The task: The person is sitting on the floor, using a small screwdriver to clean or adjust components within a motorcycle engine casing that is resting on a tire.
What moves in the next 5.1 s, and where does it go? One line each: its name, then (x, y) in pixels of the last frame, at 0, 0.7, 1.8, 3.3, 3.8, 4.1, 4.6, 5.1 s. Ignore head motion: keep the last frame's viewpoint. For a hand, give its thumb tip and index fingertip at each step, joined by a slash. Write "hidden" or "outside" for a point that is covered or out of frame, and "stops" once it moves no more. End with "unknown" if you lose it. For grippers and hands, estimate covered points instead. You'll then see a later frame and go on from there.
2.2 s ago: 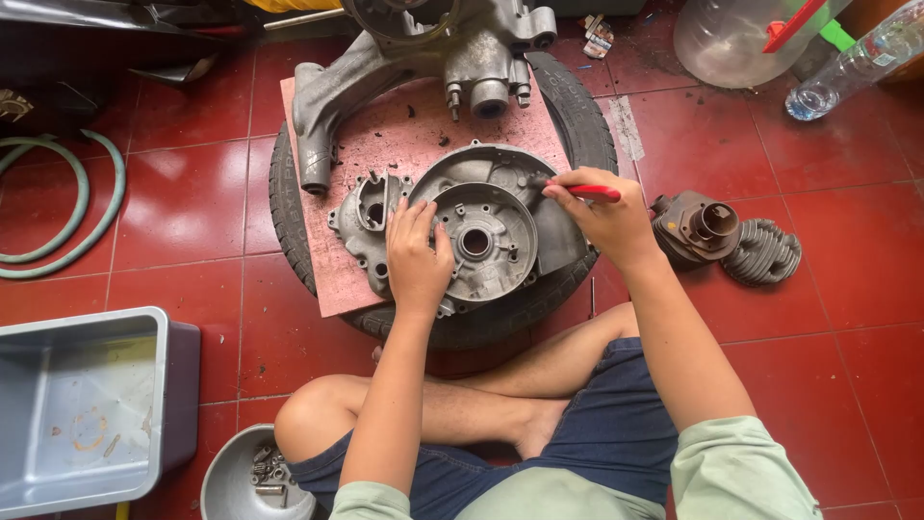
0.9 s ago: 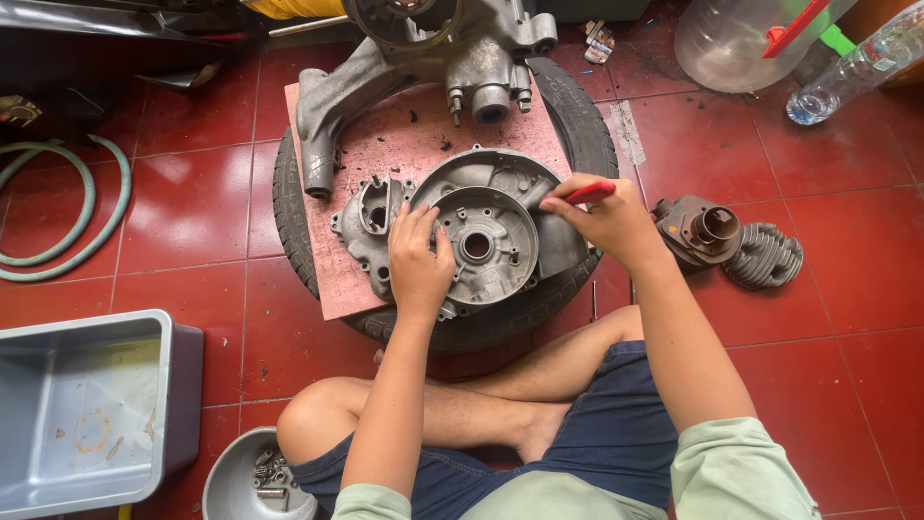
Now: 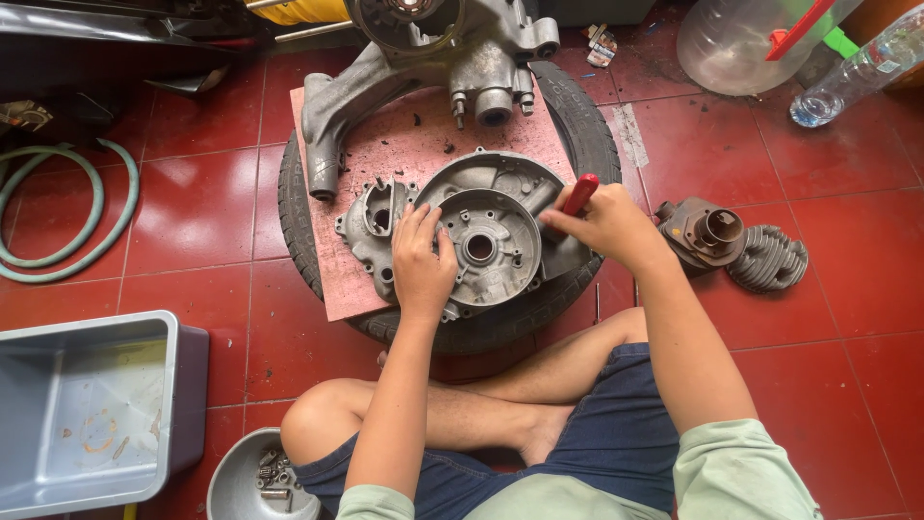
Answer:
red-handled brush: (572, 205) (569, 208) (559, 178) (533, 174) (509, 171) (514, 168) (546, 167) (573, 197)
left hand: (443, 233)/(438, 211) (431, 231)/(437, 212) (434, 232)/(441, 215) (426, 237)/(437, 214) (424, 239)/(437, 214) (437, 236)/(448, 229) stops
right hand: (547, 221)/(559, 218) (545, 225)/(555, 223) (529, 184)/(541, 189) (506, 176)/(514, 175) (483, 181)/(489, 178) (488, 178)/(494, 176) (515, 175)/(523, 175) (547, 210)/(561, 211)

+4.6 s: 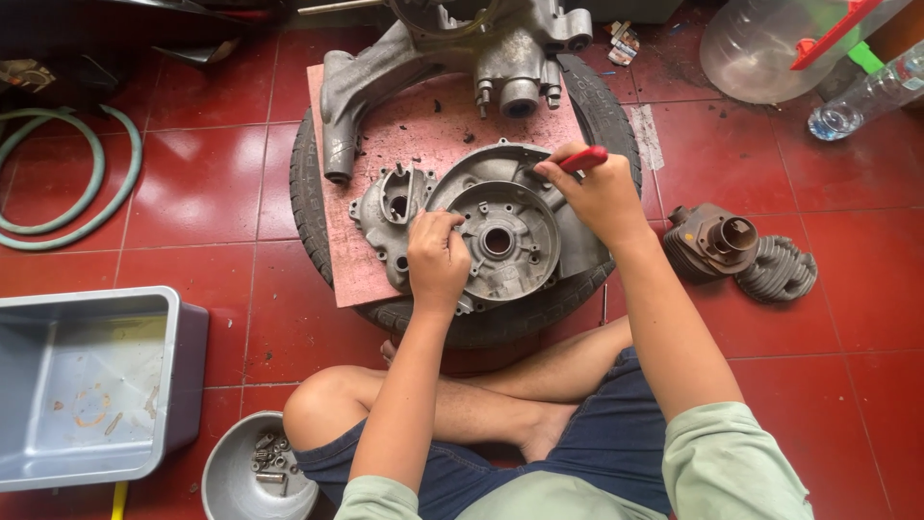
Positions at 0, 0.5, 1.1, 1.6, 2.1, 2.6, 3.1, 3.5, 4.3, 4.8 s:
red-handled brush: (572, 163) (596, 196) (569, 230) (569, 220) (517, 248) (509, 232) (503, 241) (515, 230) (508, 205) (503, 215)
left hand: (448, 229)/(465, 223) (447, 228)/(464, 221) (450, 220)/(464, 205) (447, 220)/(464, 205) (445, 221)/(463, 199) (429, 229)/(466, 204) (436, 223)/(472, 211) (439, 221)/(471, 214) (429, 230)/(440, 189) (429, 231)/(447, 194)
right hand: (538, 169)/(547, 170) (568, 207)/(582, 209) (540, 240)/(554, 239) (534, 220)/(559, 234) (488, 257)/(504, 262) (475, 239)/(485, 242) (477, 255)/(499, 259) (489, 237)/(499, 242) (477, 205)/(496, 214) (475, 214)/(487, 226)

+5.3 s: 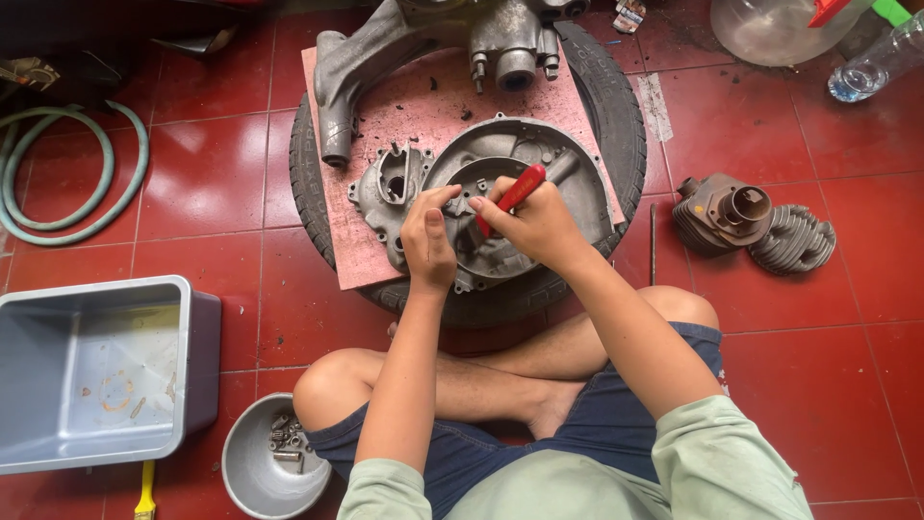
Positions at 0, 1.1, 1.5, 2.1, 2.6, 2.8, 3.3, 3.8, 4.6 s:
red-handled brush: (507, 201) (491, 221) (516, 218) (552, 198) (564, 189) (563, 187) (541, 207) (566, 187) (537, 185)
left hand: (428, 210)/(463, 185) (434, 201)/(468, 191) (448, 196)/(464, 188) (457, 202)/(443, 173) (458, 206)/(447, 177) (457, 206)/(446, 178) (457, 204)/(448, 177) (456, 202)/(445, 176) (401, 207)/(402, 187)
right hand: (476, 204)/(490, 219) (464, 233)/(485, 241) (492, 222)/(510, 231) (527, 203)/(546, 218) (534, 184)/(560, 196) (536, 188)/(559, 201) (517, 214)/(543, 225) (538, 183)/(558, 206) (503, 201)/(513, 185)

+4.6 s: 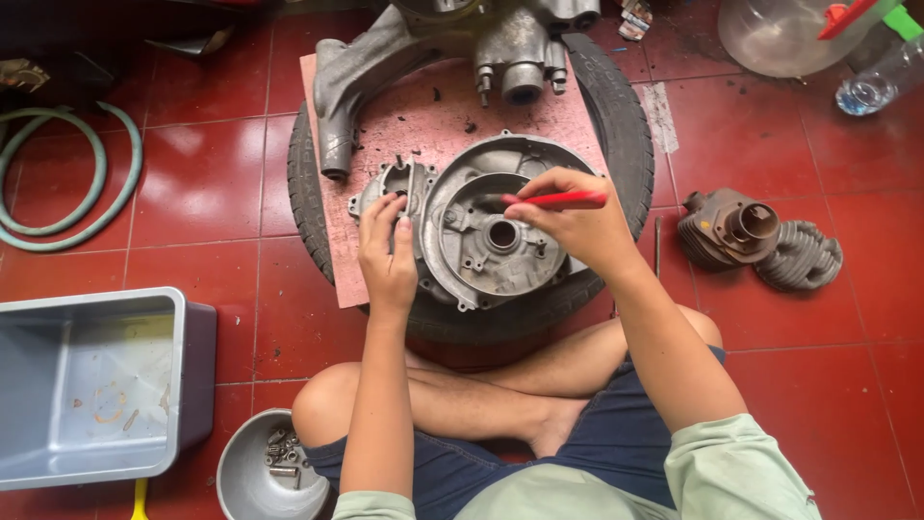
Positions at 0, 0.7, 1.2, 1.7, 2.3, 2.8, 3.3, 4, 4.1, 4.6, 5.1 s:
red-handled brush: (546, 199) (465, 174) (454, 175) (450, 184) (459, 215) (477, 241) (490, 260) (535, 334) (538, 347) (525, 270) (496, 211)
left hand: (406, 220)/(407, 198) (404, 228)/(405, 212) (405, 241)/(404, 215) (404, 240)/(403, 214) (420, 230)/(402, 213) (415, 230)/(387, 201) (416, 233)/(392, 201) (413, 234)/(392, 202) (412, 236)/(392, 200) stops
right hand: (511, 216)/(522, 199) (446, 197)/(442, 186) (435, 197)/(437, 193) (434, 195)/(442, 191) (437, 232)/(441, 226) (462, 260)/(468, 267) (472, 285)/(478, 287) (509, 325)/(505, 320) (517, 336)/(518, 336) (502, 280)/(510, 282) (471, 217)/(476, 225)

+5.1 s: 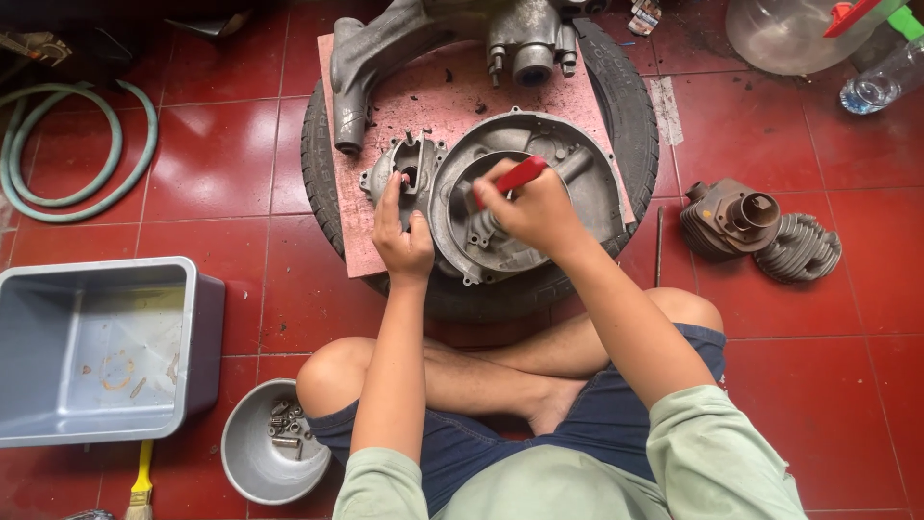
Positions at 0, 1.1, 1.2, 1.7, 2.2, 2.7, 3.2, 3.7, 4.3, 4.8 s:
red-handled brush: (504, 183) (505, 134) (494, 126) (458, 171) (462, 202) (471, 194) (486, 197) (473, 204) (448, 142) (434, 174)
right hand: (480, 189)/(484, 197) (481, 137)/(499, 139) (471, 129)/(494, 133) (441, 175)/(455, 189) (448, 218)/(454, 215) (449, 212)/(449, 211) (464, 211)/(468, 221) (457, 218)/(469, 226) (425, 145)/(445, 155) (409, 182)/(430, 189)

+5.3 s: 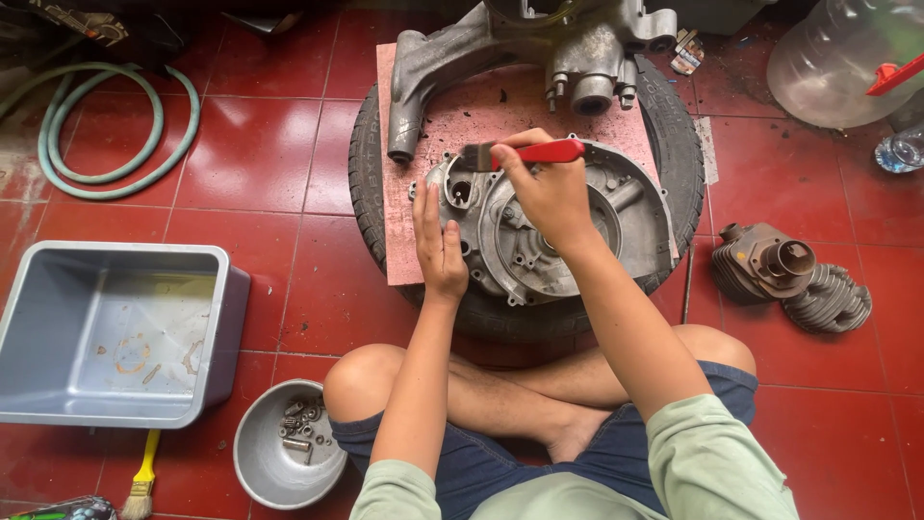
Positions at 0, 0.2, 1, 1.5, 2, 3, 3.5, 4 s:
red-handled brush: (523, 153) (489, 158) (447, 195) (460, 200) (472, 195) (518, 129) (522, 136) (487, 153)
left hand: (449, 221)/(436, 183) (453, 222)/(432, 184) (435, 230)/(416, 189) (428, 232)/(426, 185) (427, 232)/(435, 186) (442, 228)/(455, 191) (448, 228)/(457, 189) (448, 226)/(449, 188)
right hand: (496, 152)/(499, 153) (465, 163)/(475, 165) (427, 212)/(440, 206) (446, 215)/(453, 200) (459, 213)/(474, 211) (494, 131)/(504, 144) (493, 146)/(502, 160) (463, 159)/(478, 166)

